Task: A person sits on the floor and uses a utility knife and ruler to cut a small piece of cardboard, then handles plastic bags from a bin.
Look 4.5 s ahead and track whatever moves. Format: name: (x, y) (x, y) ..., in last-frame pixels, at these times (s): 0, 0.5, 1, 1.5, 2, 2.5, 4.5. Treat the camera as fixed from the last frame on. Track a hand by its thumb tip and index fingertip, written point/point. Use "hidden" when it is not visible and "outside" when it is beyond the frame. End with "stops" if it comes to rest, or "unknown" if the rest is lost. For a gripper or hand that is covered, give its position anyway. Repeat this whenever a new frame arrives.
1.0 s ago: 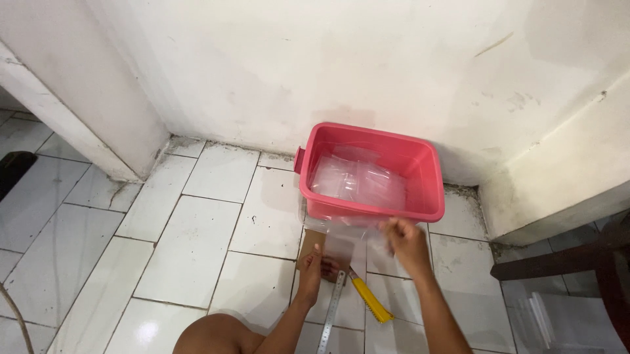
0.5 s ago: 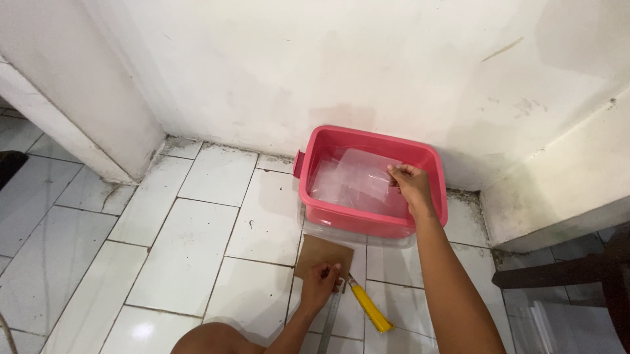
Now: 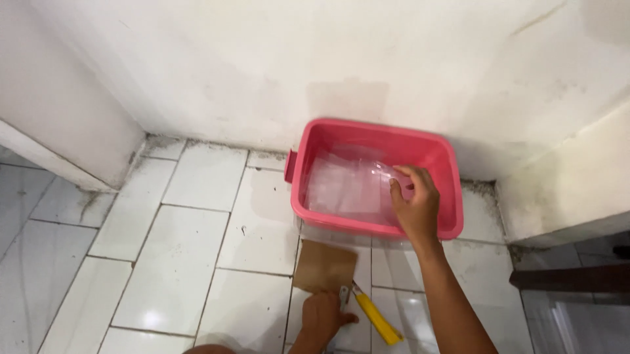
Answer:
left hand: (359, 321)/(335, 310) (356, 324)/(333, 312) (349, 309)/(337, 307) (348, 323)/(334, 320) (347, 322)/(337, 318) (343, 325)/(337, 324) (339, 312)/(332, 305)
right hand: (395, 179)/(395, 169) (380, 249)/(379, 254) (382, 327)/(378, 315) (371, 320)/(377, 296) (364, 337)/(360, 332) (381, 321)/(383, 324) unknown

